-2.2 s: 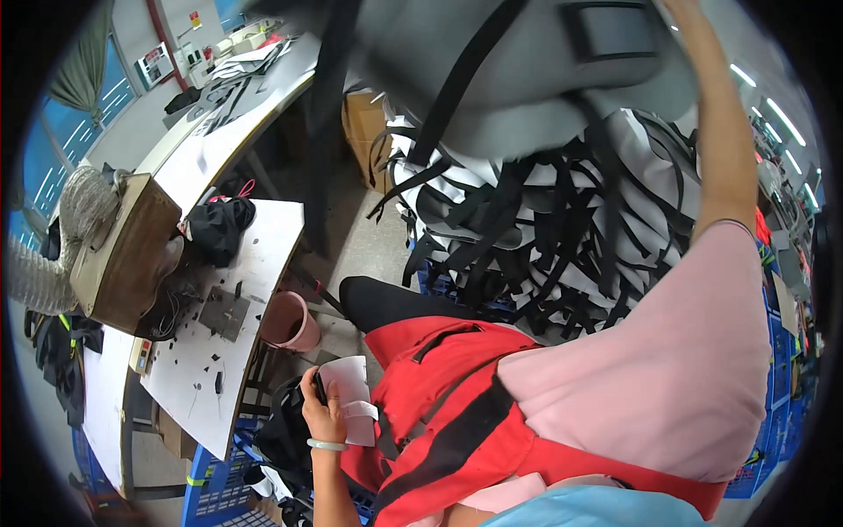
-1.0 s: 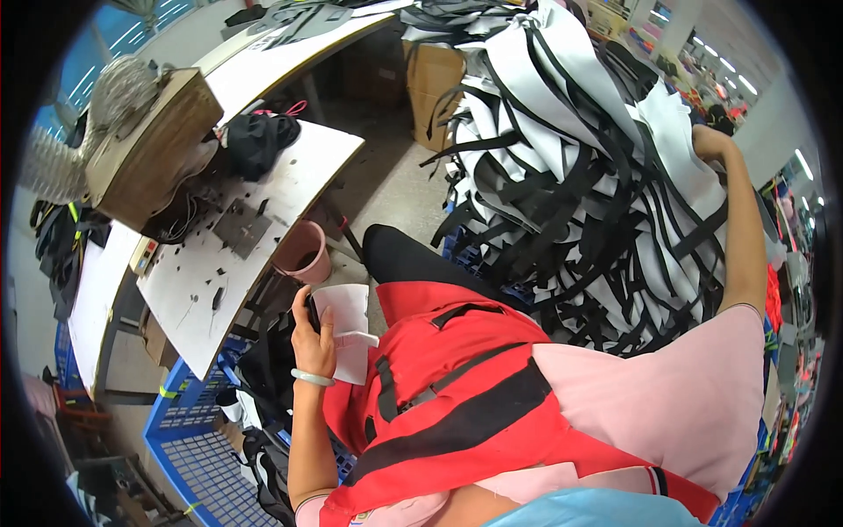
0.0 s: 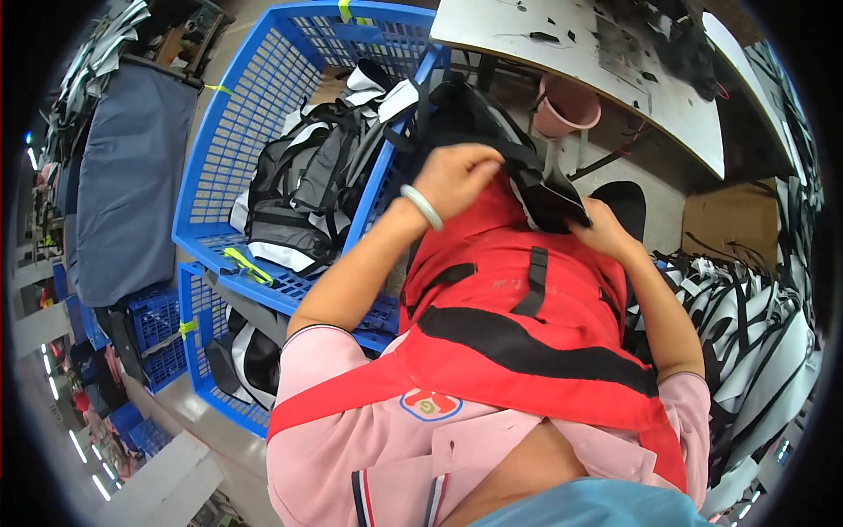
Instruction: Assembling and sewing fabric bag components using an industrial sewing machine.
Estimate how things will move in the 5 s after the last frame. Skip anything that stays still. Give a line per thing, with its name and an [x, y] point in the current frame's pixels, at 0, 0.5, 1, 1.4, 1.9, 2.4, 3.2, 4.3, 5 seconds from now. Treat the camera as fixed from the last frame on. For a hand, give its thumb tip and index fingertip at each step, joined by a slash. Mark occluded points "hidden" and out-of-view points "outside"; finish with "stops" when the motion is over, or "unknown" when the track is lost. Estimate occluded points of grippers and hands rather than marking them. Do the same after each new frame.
dark bag panel with white trim: [507, 152] [509, 157] [455, 145] [459, 136] [486, 128] [653, 189] [667, 133] [635, 123] [651, 215]
grey bag panel with black straps: hidden [418, 94] [420, 97] [406, 95] [400, 127] [573, 124] [575, 95] [547, 73] [576, 225]
left hand: [492, 165]/[498, 155] [453, 136]/[452, 117] [515, 247]/[513, 237] [452, 127]/[460, 119] [443, 146]/[430, 140] [580, 229]/[579, 222] [650, 58]/[643, 58] [599, 18]/[595, 19] [630, 198]/[635, 193]
right hand: [571, 225]/[562, 206] [588, 222]/[577, 207] [482, 123]/[476, 115] [468, 139]/[467, 132] [465, 142]/[457, 134] [613, 240]/[609, 188] [678, 83]/[667, 84] [660, 54]/[646, 61] [589, 194]/[581, 175]

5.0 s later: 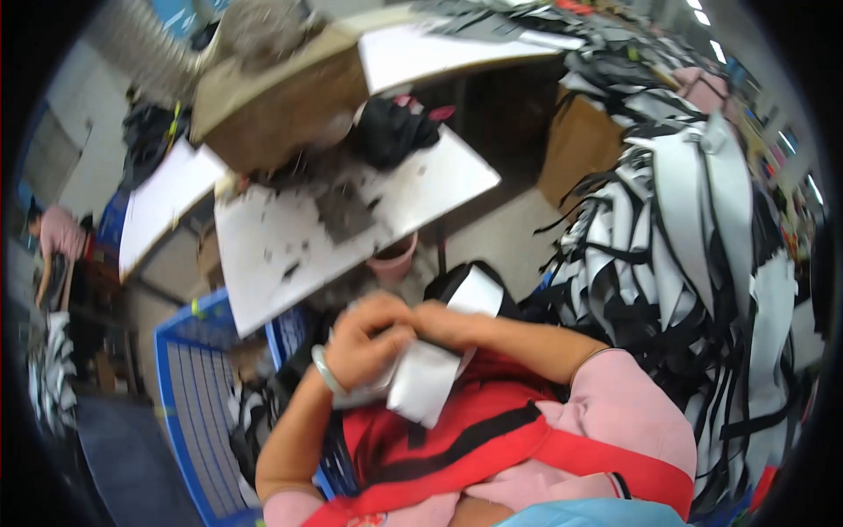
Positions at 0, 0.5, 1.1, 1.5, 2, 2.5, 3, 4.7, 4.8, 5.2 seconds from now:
dark bag panel with white trim: [468, 292] [458, 293] [468, 290] [424, 346] [440, 266] [418, 304] [416, 301] [420, 297] [418, 299] [414, 312]
grey bag panel with black straps: [402, 375] [367, 360] [339, 342] [307, 337] [443, 319] [445, 324] [426, 318] [385, 311] [384, 313] [380, 322]
dark bag panel with white trim: hidden hidden [280, 433] [303, 422] [351, 410] [345, 393] [347, 389] [344, 392] [343, 394] [335, 402]
left hand: [403, 335]/[406, 325] [279, 408]/[275, 404] [267, 395]/[268, 393] [353, 367]/[348, 360] [413, 316]/[410, 312] [439, 343]/[437, 349] [449, 348]/[446, 353] [386, 339]/[387, 351] [389, 337]/[389, 351] [396, 352]/[394, 355]
right hand: [407, 336]/[392, 328] [441, 322]/[438, 322] [459, 314]/[460, 304] [466, 348]/[453, 339] [463, 325]/[462, 310] [455, 297]/[457, 302] [447, 307]/[435, 297] [424, 285]/[416, 289] [416, 292]/[409, 296] [418, 308]/[412, 315]

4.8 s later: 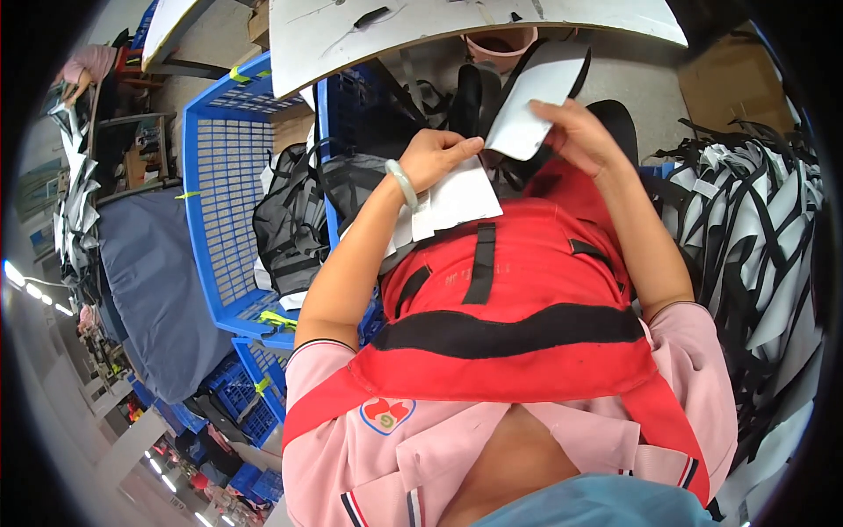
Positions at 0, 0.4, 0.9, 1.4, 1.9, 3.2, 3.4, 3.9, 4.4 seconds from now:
dark bag panel with white trim: [533, 112] [522, 126] [549, 105] [632, 141] [594, 65] [613, 74] [624, 133] [774, 168] hidden
grey bag panel with black straps: [481, 112] [473, 120] [506, 150] [597, 165] [568, 78] [587, 83] [597, 148] [785, 206] hidden
dark bag panel with white trim: [395, 198] [382, 206] [390, 214] [385, 246] [392, 96] [414, 101] [410, 151] [376, 158] [377, 158]
left hand: [478, 143]/[469, 158] [481, 166]/[476, 168] [478, 179]/[471, 173] [490, 117]/[497, 108] outside [473, 3]/[478, 0] [483, 126]/[483, 125] [489, 148]/[484, 155] [485, 141]/[478, 146]
right hand: [536, 103]/[522, 103] [531, 124]/[517, 129] [507, 167]/[489, 136] [589, 136]/[585, 84] outside [584, 7]/outside [572, 99]/[577, 75] unknown

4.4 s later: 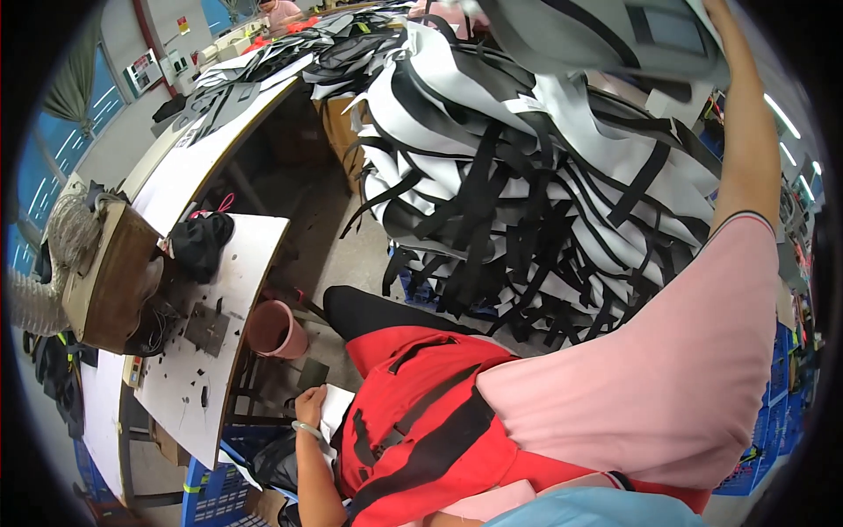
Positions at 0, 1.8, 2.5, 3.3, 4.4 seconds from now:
dark bag panel with white trim: [296, 448] [298, 434] [313, 435] [314, 395] [328, 379]
grey bag panel with black straps: hidden [233, 456] [233, 456] [243, 454] [270, 465]
left hand: [326, 381]/[329, 388] [347, 359]/[344, 359] [264, 451]/[265, 444] [290, 449]/[286, 447] [336, 457]/[332, 441]
right hand: [698, 8]/[700, 18] [307, 148]/[282, 145] [319, 375]/[313, 388] [312, 290]/[304, 299] [337, 429]/[322, 429]

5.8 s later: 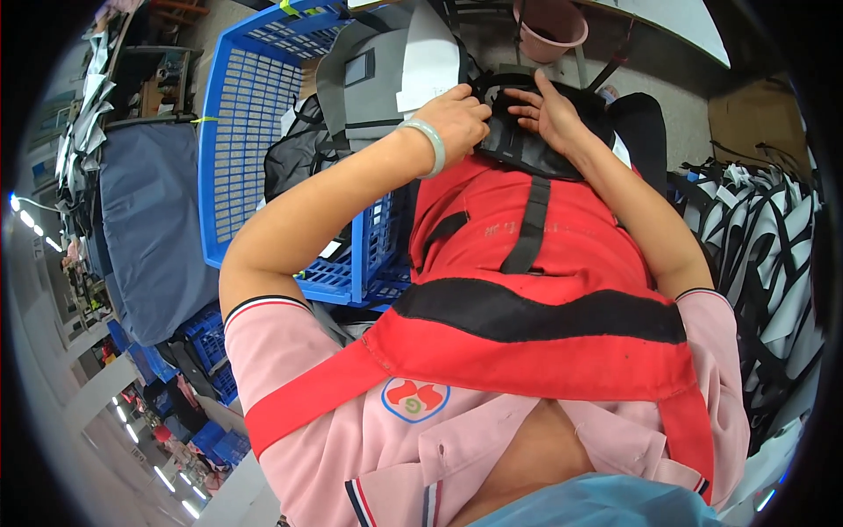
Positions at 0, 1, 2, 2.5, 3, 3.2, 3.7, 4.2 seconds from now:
dark bag panel with white trim: [547, 132] [672, 76] [636, 22] [635, 56] [618, 99] [631, 107] [655, 130] [635, 105]
grey bag panel with black straps: [389, 79] [496, 56] [504, 3] [513, 20] [518, 57] [516, 57] [519, 71] [514, 103]
left hand: [468, 144]/[472, 137] outside outside outside [398, 61]/[401, 57] [369, 82]/[380, 61] [376, 72]/[370, 51] [372, 52]/[386, 62]
right hand: [540, 70]/[518, 80] outside outside [625, 8]/outside [659, 87]/[648, 73] [666, 92]/[656, 80] [677, 116]/[670, 105] [657, 165]/[648, 154]

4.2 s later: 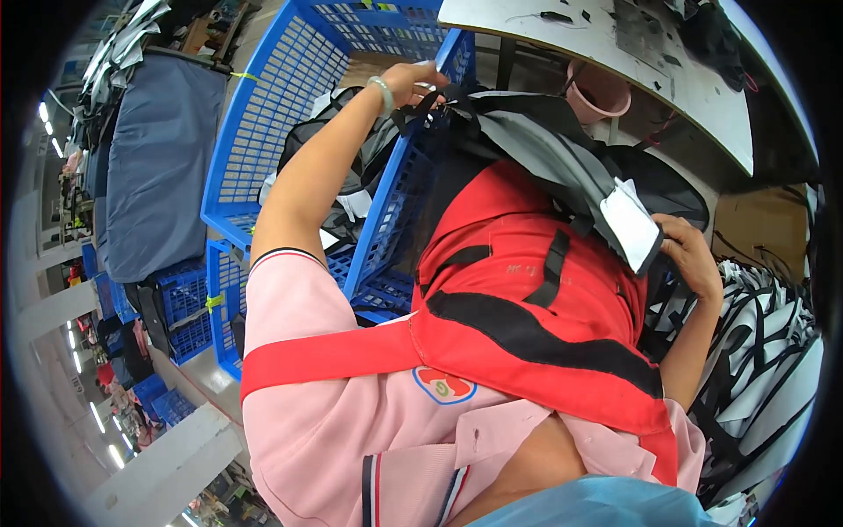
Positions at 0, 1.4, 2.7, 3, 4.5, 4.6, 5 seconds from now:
dark bag panel with white trim: [659, 191] [699, 219] [688, 143] [688, 144] hidden hidden [769, 446]
grey bag panel with black straps: [553, 158] [629, 180] [644, 122] [645, 120] hidden hidden hidden
dark bag panel with white trim: hidden [551, 111] [569, 68] [571, 62] [511, 92] [510, 93] [516, 98]
left hand: [437, 66]/[445, 80] [693, 137]/[680, 132] [653, 11]/[652, 16] [652, 5]/[658, 14] [565, 140]/[563, 141] [585, 157]/[582, 158] [576, 176]/[573, 175]
right hand: [662, 249]/[657, 236] [707, 195]/[709, 180] [687, 52]/[688, 58] [691, 48]/[690, 53] unknown

